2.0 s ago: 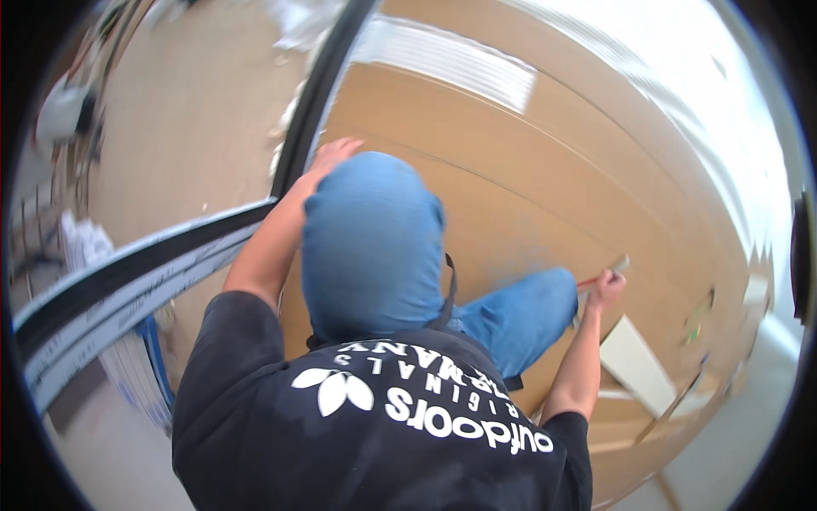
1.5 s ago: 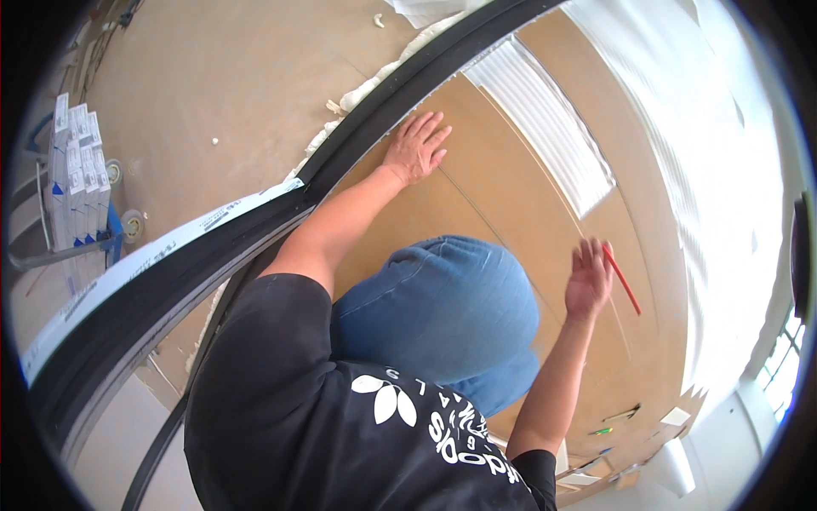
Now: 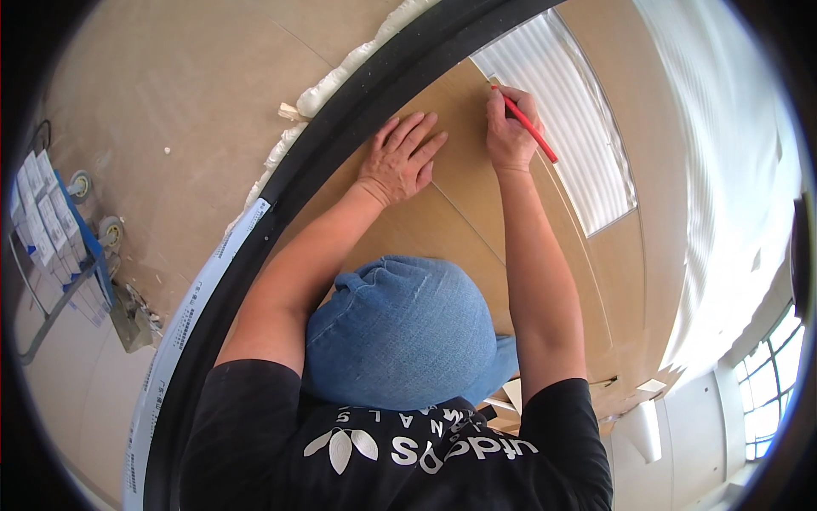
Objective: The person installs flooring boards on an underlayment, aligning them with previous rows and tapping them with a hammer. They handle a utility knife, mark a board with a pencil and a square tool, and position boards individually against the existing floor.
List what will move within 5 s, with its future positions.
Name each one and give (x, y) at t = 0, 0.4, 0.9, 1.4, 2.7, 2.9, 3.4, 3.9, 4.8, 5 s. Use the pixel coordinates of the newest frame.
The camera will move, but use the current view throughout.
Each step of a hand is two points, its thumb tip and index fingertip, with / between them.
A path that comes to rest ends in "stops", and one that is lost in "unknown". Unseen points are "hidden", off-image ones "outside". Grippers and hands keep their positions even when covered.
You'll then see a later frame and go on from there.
red carpenter pencil: (526, 124) (522, 125) (522, 235) (533, 352) (494, 217) (482, 246) (474, 239) stops
metal try square: hidden hidden (576, 363) (555, 354) (492, 262) (477, 239) (478, 204) (479, 199) (490, 193) (489, 193)
left hand: (428, 162)/(444, 134) (427, 163)/(443, 136) (424, 156)/(439, 126) (424, 175)/(443, 139) (416, 186)/(422, 169) (403, 176)/(411, 166) (405, 176)/(414, 171) (415, 192)/(426, 179) (464, 212)/(484, 192) (465, 211)/(483, 191)
right hand: (495, 93)/(500, 96) (493, 93)/(498, 94) (525, 206)/(527, 192) (532, 342)/(533, 347) (491, 220)/(515, 201) (475, 238)/(494, 219) (464, 230)/(474, 221) stops

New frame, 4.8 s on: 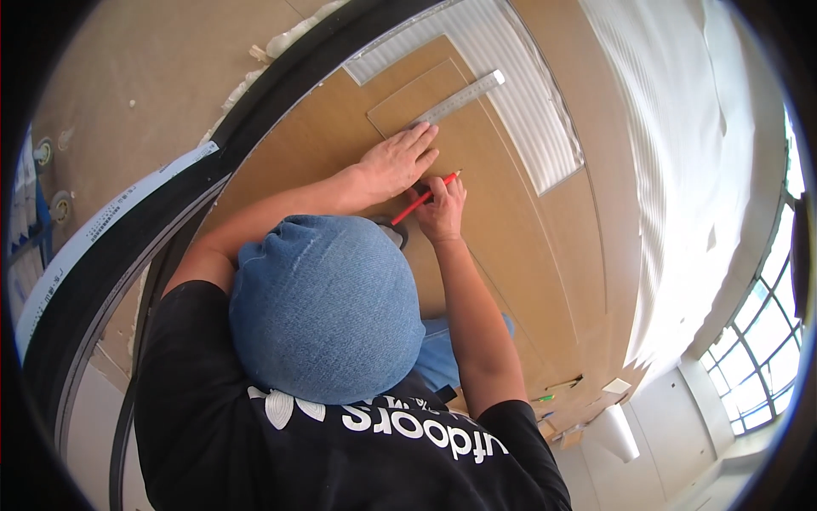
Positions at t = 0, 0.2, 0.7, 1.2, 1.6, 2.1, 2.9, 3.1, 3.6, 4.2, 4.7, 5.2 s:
red carpenter pencil: (425, 198) (425, 198) (426, 197) (481, 142) (426, 119) (423, 118) (504, 73) (514, 71) (464, 96) (531, 314) (509, 346) (511, 351)
metal try square: (442, 110) (440, 109) (439, 107) (432, 103) (426, 100) (429, 96) (427, 102) (426, 99) (418, 103) (433, 142) (404, 239) (404, 239)
right hand: (409, 191)/(424, 184) (409, 191)/(423, 183) (410, 190)/(424, 181) (455, 129)/(448, 124) (407, 125)/(411, 120) (407, 125)/(412, 122) (482, 75)/(486, 75) (493, 69)/(496, 70) (447, 99)/(449, 98) (527, 301)/(528, 294) (505, 338)/(510, 330) (510, 347)/(515, 340)

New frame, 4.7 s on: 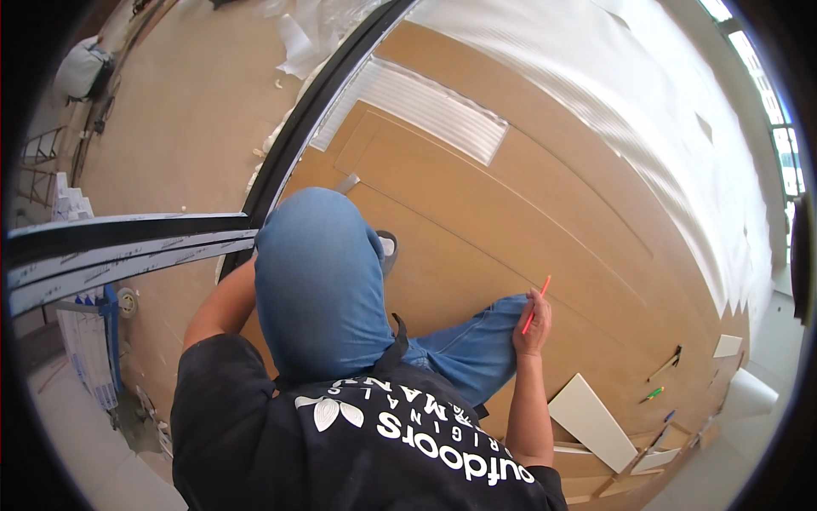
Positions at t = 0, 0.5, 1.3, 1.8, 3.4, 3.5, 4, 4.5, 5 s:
red carpenter pencil: (536, 305) (540, 309) (550, 315) (548, 315) (547, 311) (549, 315) (549, 313) (579, 238) (556, 237)
long light-brown flooring board: (543, 128) (543, 128) (543, 128) (543, 128) (516, 98) (521, 102) (527, 107) (483, 123) (494, 156)
left hand: (318, 238)/(316, 237) (439, 131)/(437, 125) (425, 70)/(422, 80) (412, 74)/(414, 79) (387, 47)/(384, 48) (387, 52)/(385, 51) (382, 51)/(381, 49) (344, 107)/(348, 110) (361, 93)/(366, 95)
right hand: (527, 299)/(528, 289) (536, 304)/(538, 295) (545, 310)/(548, 304) (544, 309)/(545, 304) (542, 307)/(544, 303) (544, 310)/(545, 306) (545, 308)/(547, 303) (584, 227)/(577, 225) (564, 220)/(557, 222)

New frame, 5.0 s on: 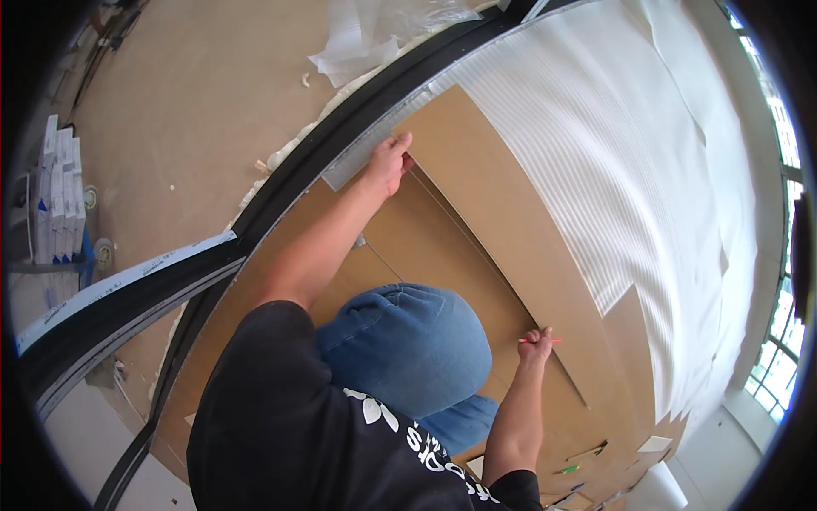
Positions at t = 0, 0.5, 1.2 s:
long light-brown flooring board: (517, 236) (503, 230) (498, 230)
left hand: (405, 133)/(410, 136) (392, 134)/(395, 137) (387, 139)/(382, 154)
right hand: (554, 327)/(546, 328) (543, 322)/(535, 324) (540, 315)/(531, 317)

